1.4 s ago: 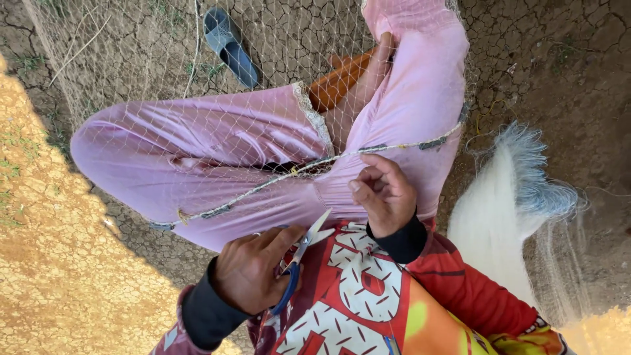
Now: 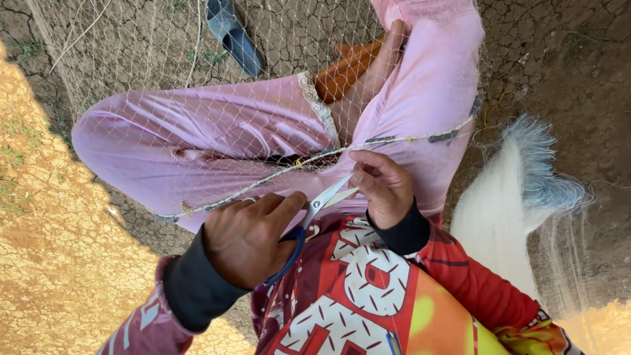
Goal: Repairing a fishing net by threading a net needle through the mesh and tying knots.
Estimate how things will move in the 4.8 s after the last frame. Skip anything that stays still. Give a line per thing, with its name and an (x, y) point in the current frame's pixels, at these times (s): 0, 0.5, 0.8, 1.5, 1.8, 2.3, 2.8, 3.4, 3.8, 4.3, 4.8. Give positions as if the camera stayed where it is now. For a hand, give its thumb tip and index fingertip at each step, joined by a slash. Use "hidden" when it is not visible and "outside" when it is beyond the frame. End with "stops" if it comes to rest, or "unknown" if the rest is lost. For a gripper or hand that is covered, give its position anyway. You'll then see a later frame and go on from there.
blue-handled scissors: (311, 212) (311, 205) (316, 201) (318, 199) (303, 222) (307, 197) (309, 195) (311, 194) (312, 194) (312, 195) (307, 195)
left hand: (291, 233)/(297, 195) (290, 230)/(303, 188) (291, 219)/(308, 184) (291, 218)/(308, 186) (285, 244)/(291, 200) (284, 215)/(294, 182) (283, 210)/(297, 180) (286, 212)/(300, 179) (287, 211)/(300, 179) (288, 214)/(302, 180) (281, 218)/(294, 184)
right hand: (357, 178)/(353, 160) (367, 174)/(357, 175) (364, 180)/(357, 182) (365, 185)/(358, 186) (367, 178)/(361, 178) (372, 176)/(365, 176) stops

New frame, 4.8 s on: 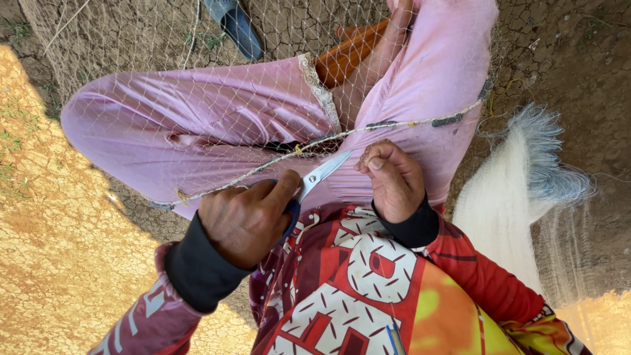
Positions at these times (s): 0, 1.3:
blue-handled scissors: (306, 186) (299, 206)
left hand: (279, 210)/(292, 175) (273, 222)/(281, 199)

